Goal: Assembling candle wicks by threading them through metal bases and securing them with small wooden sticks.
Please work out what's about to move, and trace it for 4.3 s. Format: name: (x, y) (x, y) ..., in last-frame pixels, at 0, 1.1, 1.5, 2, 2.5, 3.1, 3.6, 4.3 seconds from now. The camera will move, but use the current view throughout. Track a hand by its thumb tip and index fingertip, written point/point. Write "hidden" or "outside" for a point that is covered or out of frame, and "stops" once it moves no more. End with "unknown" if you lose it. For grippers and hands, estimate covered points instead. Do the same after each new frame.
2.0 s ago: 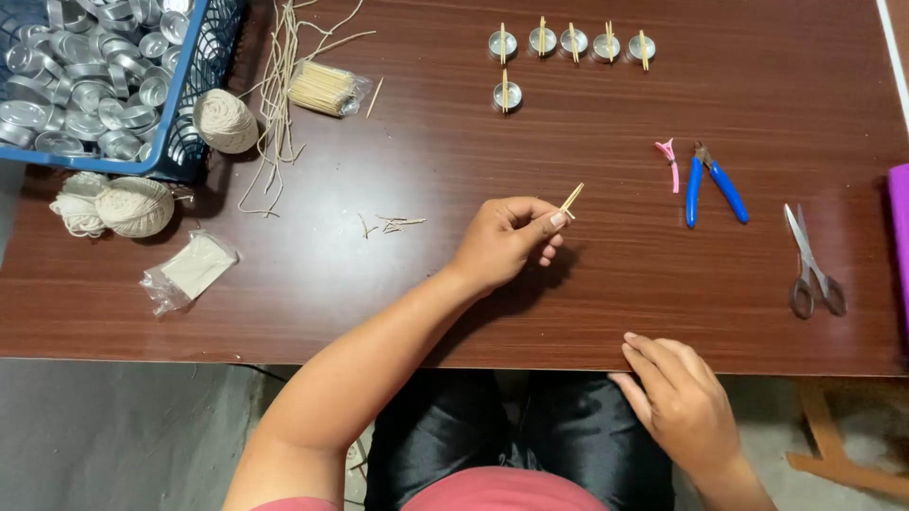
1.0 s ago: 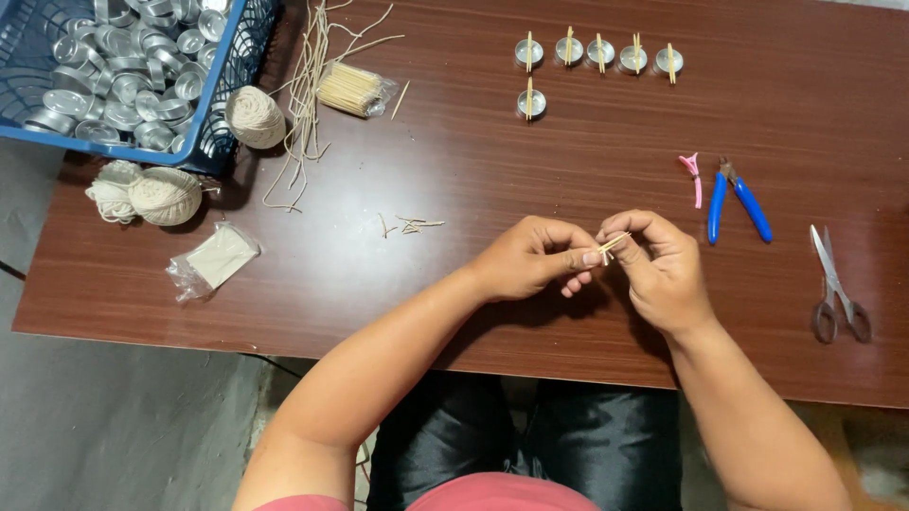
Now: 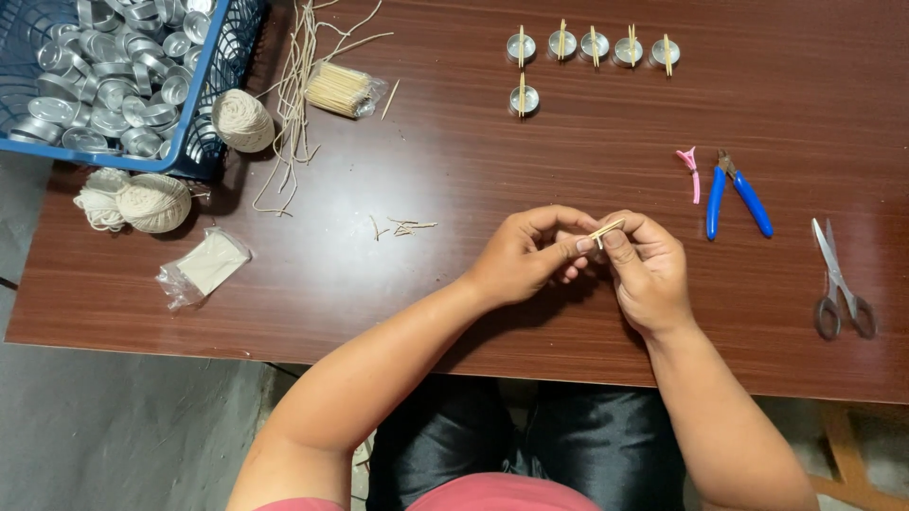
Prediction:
toothpick pair clamping a wick: (602, 233) (590, 233) (585, 243) (596, 264) (594, 247) stops
left hand: (592, 241)/(598, 226) (582, 234)/(588, 226) (566, 248)/(583, 246) (584, 273)/(588, 274) (572, 246)/(587, 245) (572, 247)/(588, 249) (568, 256)/(582, 255) (575, 244)/(579, 246)
right hand: (608, 229)/(599, 237) (597, 229)/(594, 238) (595, 238)/(594, 242) (601, 262)/(596, 262) (596, 249)/(596, 240) (596, 248)/(592, 255) (590, 252)/(589, 257) (584, 253)/(586, 253)

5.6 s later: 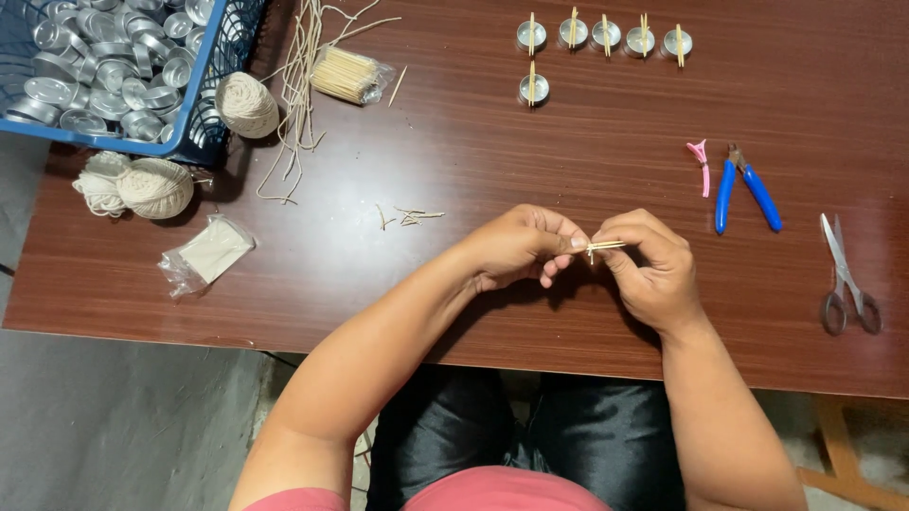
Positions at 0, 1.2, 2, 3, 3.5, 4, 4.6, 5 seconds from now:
toothpick pair clamping a wick: (598, 246) (551, 215) (537, 226) (541, 229) (541, 235) (539, 234) (556, 218) (588, 123)
round metal tealight cup: (533, 227) (533, 227) (533, 227) (539, 231) (538, 233) (538, 234) (556, 217) (589, 122)
left hand: (583, 247)/(584, 251) (536, 217)/(534, 221) (516, 233)/(512, 223) (517, 238)/(511, 227) (515, 242)/(510, 234) (518, 254)/(518, 221) (515, 251)/(520, 214) (521, 244)/(511, 215)
right hand: (594, 242)/(592, 242) (574, 212)/(571, 207) (557, 226)/(555, 223) (556, 246)/(549, 221) (547, 253)/(545, 217) (539, 258)/(538, 216) (552, 239)/(549, 199) (594, 142)/(584, 107)

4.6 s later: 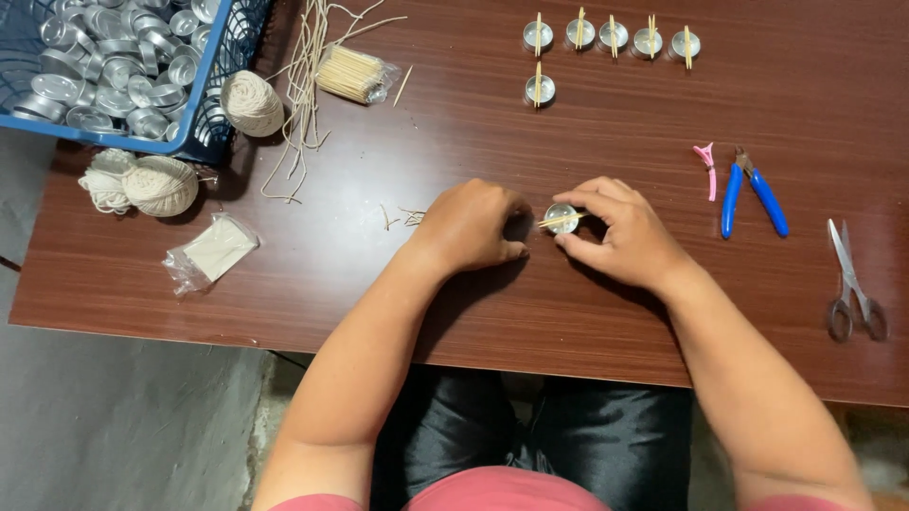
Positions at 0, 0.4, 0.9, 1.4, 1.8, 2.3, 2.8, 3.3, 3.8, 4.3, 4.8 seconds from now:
toothpick pair clamping a wick: (561, 220) (594, 124) (587, 105) (587, 106) (584, 99) (583, 92) stops
round metal tealight cup: (561, 219) (595, 124) (584, 105) (586, 106) (581, 99) (580, 93) stops
left hand: (519, 252)/(525, 216) (525, 245)/(516, 216) (524, 246)/(512, 225) (524, 246)/(520, 219) (522, 247)/(520, 220) (521, 246)/(516, 221) (521, 246)/(516, 221) (521, 246)/(516, 221) (517, 205)/(520, 200) (402, 168)/(398, 159) (434, 216)/(430, 218)
right hand: (556, 241)/(554, 201) (600, 143)/(590, 108) (606, 119)/(587, 60) (594, 131)/(606, 104) (593, 118)/(598, 94) (600, 109)/(599, 87) (608, 96)/(604, 95) (604, 93)/(603, 93) (645, 103)/(639, 102) (626, 212)/(619, 206) (645, 207)/(636, 202)

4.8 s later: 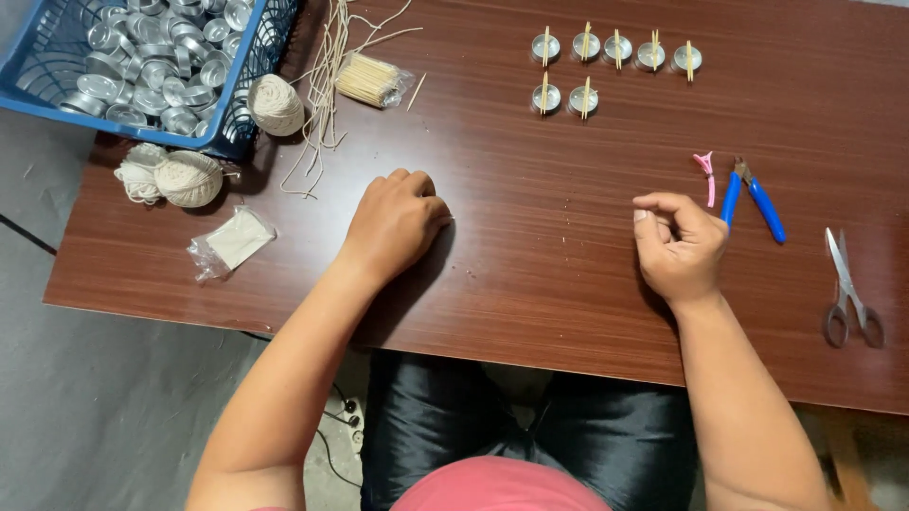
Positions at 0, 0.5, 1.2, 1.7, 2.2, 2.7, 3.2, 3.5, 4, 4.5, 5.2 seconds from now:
short wick with metal base: hidden hidden (487, 153) (483, 161) (483, 168) (561, 234) (587, 226) stops
left hand: (443, 215)/(439, 216) (438, 195)/(438, 199) (483, 156)/(488, 152) (479, 169)/(483, 159) (479, 170)/(481, 166) (556, 235)/(555, 226) (497, 167)/(498, 158) (408, 91)/(414, 85) (382, 87)/(390, 85) (381, 89)/(389, 89) (414, 82)/(396, 88)
right hand: (645, 210)/(636, 205) (699, 192)/(695, 191) (692, 195)/(689, 194) (683, 197)/(676, 200) (678, 197)/(672, 197) (573, 236)/(572, 208) (587, 224)/(583, 225) (589, 224)/(588, 226) stops

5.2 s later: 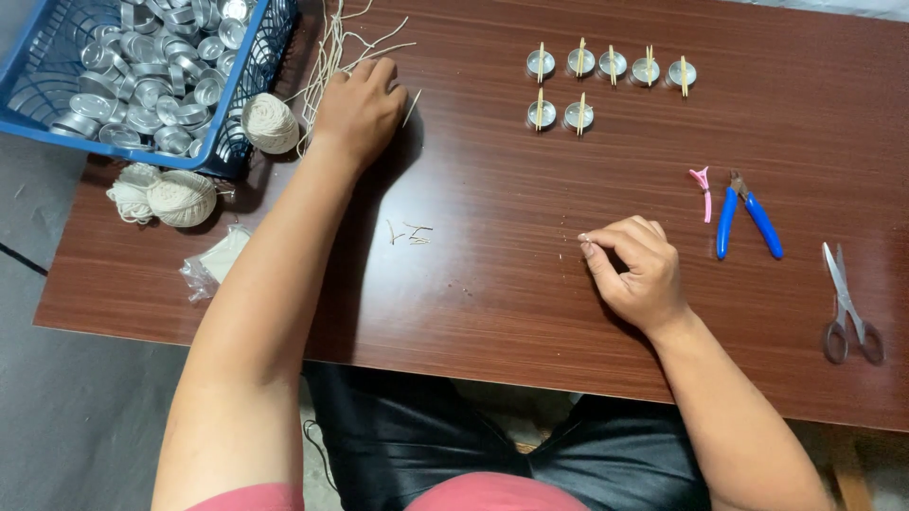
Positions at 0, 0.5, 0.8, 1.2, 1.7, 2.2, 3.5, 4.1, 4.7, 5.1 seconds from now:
short wick with metal base: (584, 241) (584, 240) (585, 240) (586, 240) (587, 239) (554, 263) (561, 251) (575, 253) (571, 252) (593, 232)
pair of wooden toothpicks: hidden hidden hidden hidden hidden (520, 211) (554, 253) (577, 236) (563, 231) (567, 234)
left hand: (407, 98)/(389, 104) (430, 89)/(427, 93) (419, 92)/(418, 83) (426, 92)/(425, 75) (445, 73)/(436, 64) (534, 187)/(527, 172) (557, 228)/(550, 211) (571, 247)/(575, 241) (569, 240)/(571, 242) (563, 246)/(571, 243)
right hand: (586, 241)/(585, 244) (585, 241)/(585, 243) (587, 241)/(585, 245) (586, 240)/(586, 244) (590, 241)/(587, 243) (559, 264)/(559, 261) (566, 254)/(562, 256) (571, 256)/(569, 268) (573, 255)/(567, 264) (594, 237)/(584, 238)

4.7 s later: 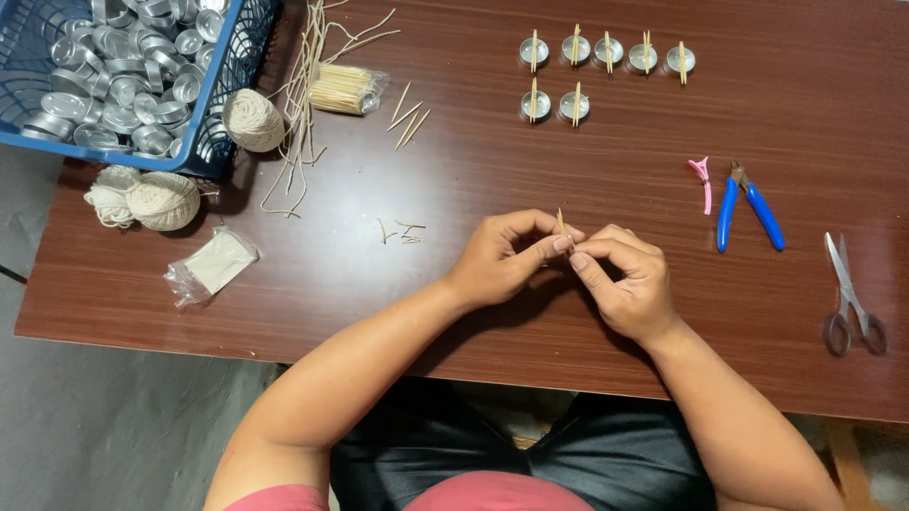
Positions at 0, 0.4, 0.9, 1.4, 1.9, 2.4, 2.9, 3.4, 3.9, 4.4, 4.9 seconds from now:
short wick with metal base: (571, 250) (593, 229) (595, 240) (586, 248) (581, 251) (575, 260) (573, 270) (579, 263) (576, 258) (578, 260) (565, 236)
pair of wooden toothpicks: (562, 229) (566, 231) (582, 255) (581, 251) (580, 249) (579, 250) (580, 262) (584, 256) (583, 252) (581, 251) (566, 227)
left hand: (569, 238)/(571, 239) (562, 243)/(571, 240) (573, 265)/(580, 269) (571, 262)/(580, 265) (568, 260)/(572, 266) (568, 260)/(572, 266) (569, 269)/(571, 276) (573, 266)/(575, 273) (574, 264)/(579, 265) (569, 263)/(573, 271) (560, 240)/(565, 246)
right hand: (573, 253)/(567, 262) (594, 234)/(584, 235) (596, 237)/(585, 235) (586, 243)/(577, 245) (582, 247)/(575, 251) (589, 252)/(575, 231) (576, 262)/(568, 260) (581, 254)/(574, 256) (581, 249)/(573, 251) (577, 250)/(569, 253) (653, 197)/(644, 186)

